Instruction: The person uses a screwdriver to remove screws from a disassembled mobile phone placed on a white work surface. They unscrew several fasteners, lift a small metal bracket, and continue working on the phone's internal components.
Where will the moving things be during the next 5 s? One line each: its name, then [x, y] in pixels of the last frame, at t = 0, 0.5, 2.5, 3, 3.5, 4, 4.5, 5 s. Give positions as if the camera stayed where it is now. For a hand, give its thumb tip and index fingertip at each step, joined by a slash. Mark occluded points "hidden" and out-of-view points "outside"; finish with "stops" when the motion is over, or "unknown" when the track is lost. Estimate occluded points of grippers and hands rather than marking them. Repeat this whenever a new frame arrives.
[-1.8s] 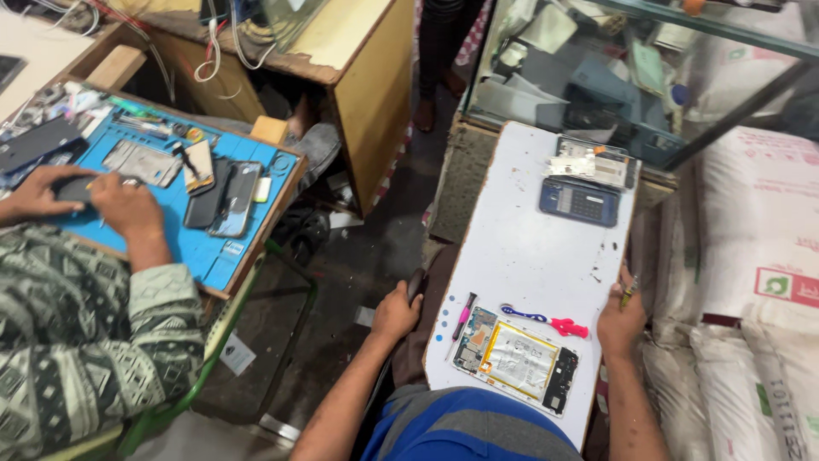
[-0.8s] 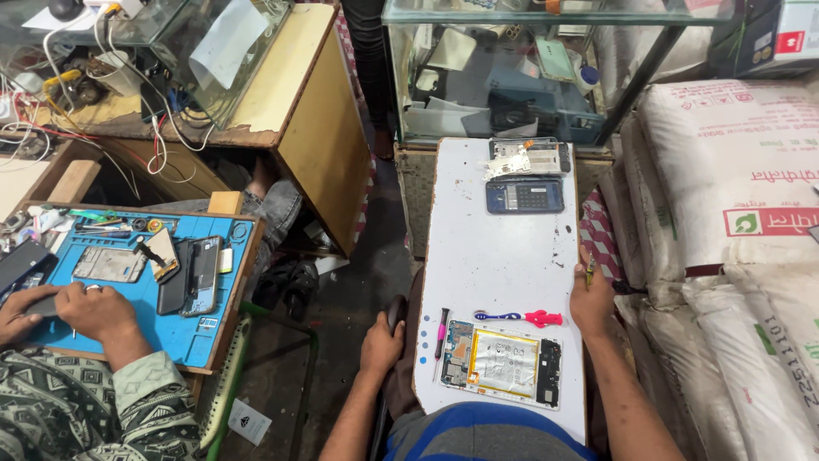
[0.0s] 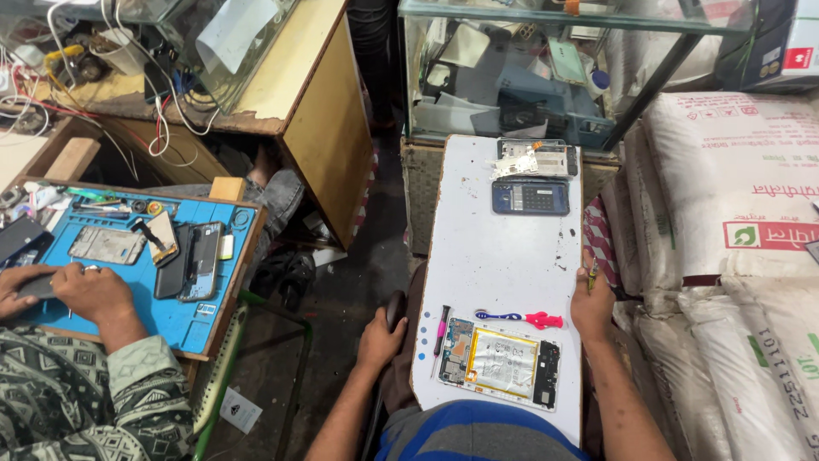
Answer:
yellow and black screwdriver: [591, 277] [588, 274] [591, 275] [586, 277] [577, 279] [608, 326] [541, 357] [530, 358]
left hand: [406, 319]/[388, 314] [416, 333]/[395, 297] unknown
right hand: [581, 269]/[586, 253] [576, 264]/[580, 247] [579, 262]/[576, 248] [574, 267]/[577, 255] [568, 278]/[561, 256] [597, 311]/[599, 295] [528, 352]/[533, 340] [514, 356]/[518, 337]

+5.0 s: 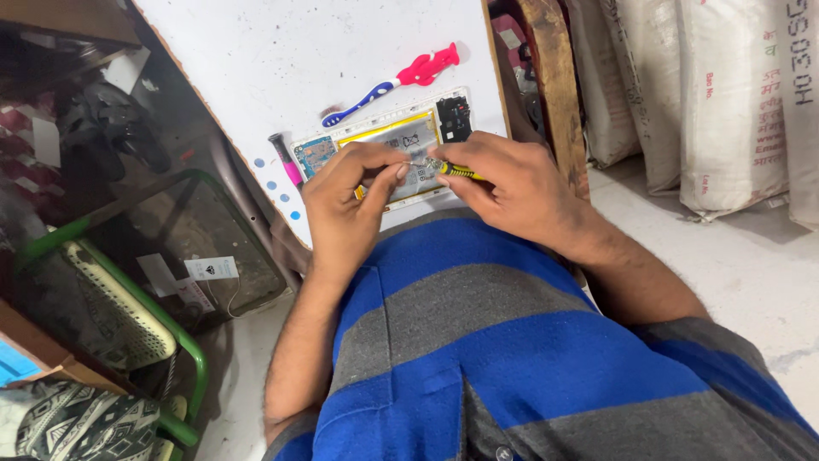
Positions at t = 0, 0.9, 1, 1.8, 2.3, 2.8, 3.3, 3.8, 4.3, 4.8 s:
yellow and black screwdriver: [463, 172] [474, 168] [474, 166] [543, 20] [532, 56] [522, 94] [510, 134] [510, 135] [504, 138] [511, 146]
left hand: [401, 164]/[399, 154] [391, 165]/[389, 166] [381, 162]/[382, 162] [349, 158]/[340, 139] [243, 173]/[227, 157] [280, 161]/[233, 129] [384, 182]/[367, 152] [397, 198]/[381, 187] [399, 197]/[380, 191] [407, 200]/[389, 194]
right hand: [440, 181]/[434, 150] [455, 185]/[443, 147] [462, 178]/[452, 142] [541, 32]/outside outside outside [515, 155]/[563, 79] [520, 151]/[559, 78] [517, 150]/[555, 76] [516, 157]/[556, 89]

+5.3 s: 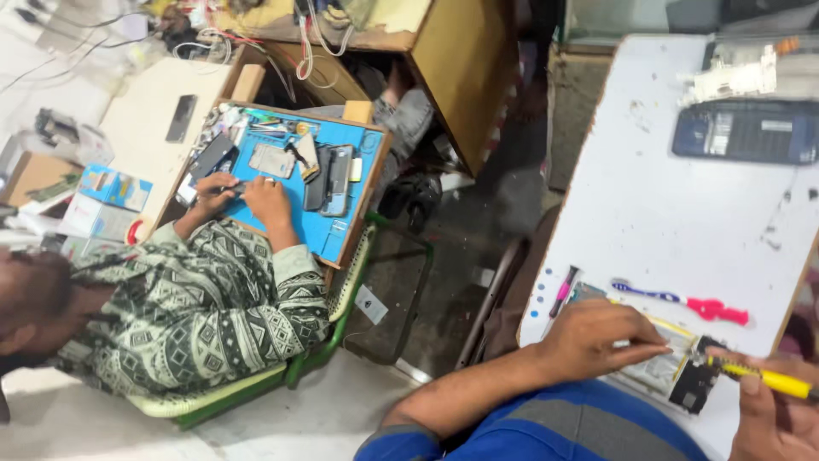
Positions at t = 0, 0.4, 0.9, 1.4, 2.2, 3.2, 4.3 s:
yellow and black screwdriver: [778, 382] [778, 377] [772, 367] [757, 371] [741, 370] [722, 374] outside
left hand: [666, 354]/[650, 346] [662, 362]/[648, 353] [659, 363]/[657, 335] [654, 358]/[649, 346] [648, 362]/[639, 338] [645, 360]/[639, 347] [668, 344]/[685, 328]
right hand: [755, 378]/[753, 377] [755, 361]/[751, 373] [754, 361]/outside [737, 363]/outside [725, 365]/[814, 351] [709, 370]/[779, 354] [799, 382]/outside

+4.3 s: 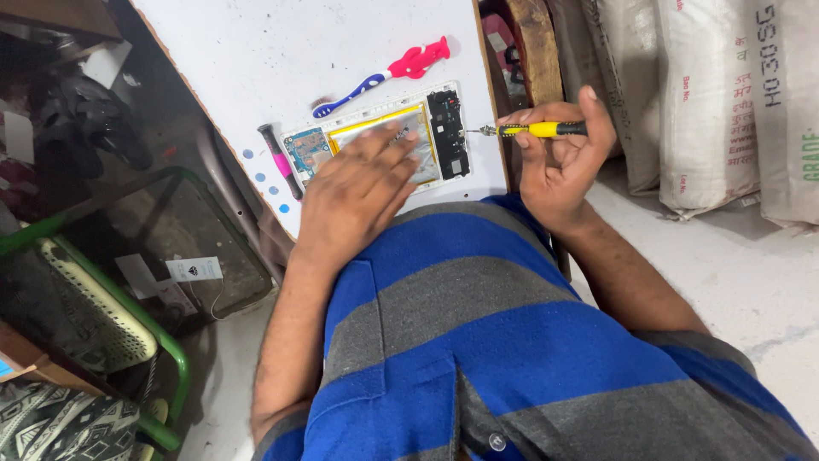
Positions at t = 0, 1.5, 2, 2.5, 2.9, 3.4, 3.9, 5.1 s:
yellow and black screwdriver: [539, 129] [488, 134] [473, 134] [477, 127] [478, 122] [504, 116] [489, 132] [472, 143]
right hand: [523, 134]/[585, 93] [481, 137]/[512, 107] [470, 136]/[479, 112] [462, 129]/[481, 106] [458, 125]/[479, 95] [489, 120]/[530, 78] [473, 133]/[507, 108] [461, 141]/[475, 137]

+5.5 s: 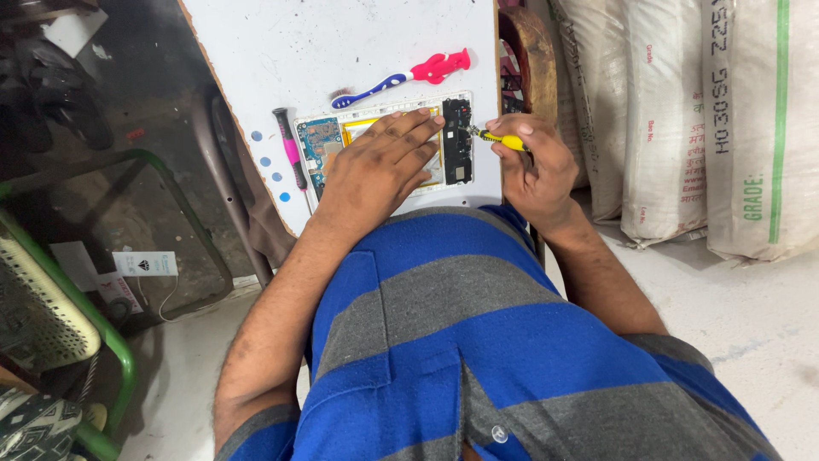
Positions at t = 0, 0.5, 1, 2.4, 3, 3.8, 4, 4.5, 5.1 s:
yellow and black screwdriver: [509, 141] [508, 139] [520, 138] [589, 169] [594, 186] [590, 178] [585, 171] [575, 151] [599, 151]
left hand: [428, 180]/[435, 143] [429, 179]/[435, 143] [431, 181]/[437, 143] [469, 181]/[461, 175] [475, 194]/[470, 185] [474, 198]/[471, 182] [475, 197]/[469, 183] [471, 191]/[463, 177] [427, 150]/[419, 144]
right hand: [493, 143]/[523, 123] [494, 141]/[523, 120] [504, 140]/[539, 115] [573, 179]/[648, 127] [578, 198]/[653, 153] [577, 194]/[642, 144] [576, 186]/[638, 130] [573, 160]/[605, 112] [582, 159]/[662, 116]

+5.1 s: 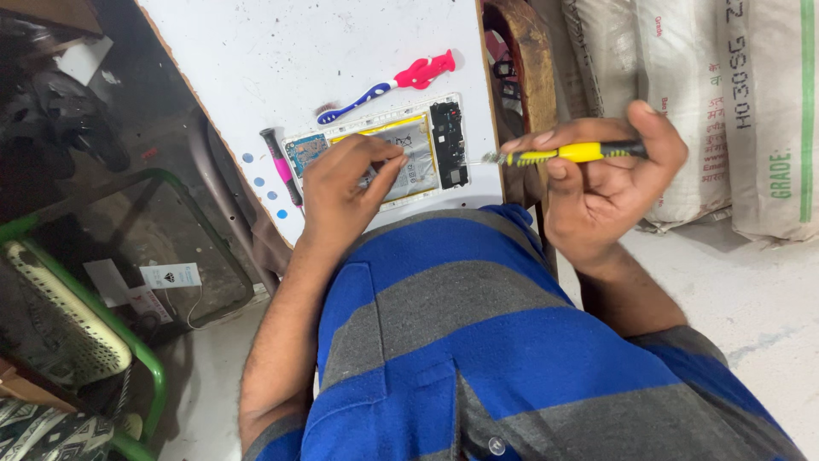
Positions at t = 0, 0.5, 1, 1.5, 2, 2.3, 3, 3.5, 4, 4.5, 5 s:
yellow and black screwdriver: [575, 152] [536, 139] [485, 120] [472, 121] [462, 120] [467, 113] [456, 116] [463, 113] [457, 116] [462, 117] [472, 112]
left hand: [404, 159]/[395, 154] [424, 174]/[418, 138] [419, 172]/[413, 132] stops
right hand: [559, 161]/[637, 111] [518, 145]/[582, 111] [464, 123]/[505, 95] [455, 124]/[490, 99] [455, 121]/[467, 99] [449, 118]/[476, 91] [444, 122]/[457, 95] [442, 115]/[465, 87] [442, 120]/[459, 97] [443, 118]/[464, 98] [445, 114]/[480, 85]

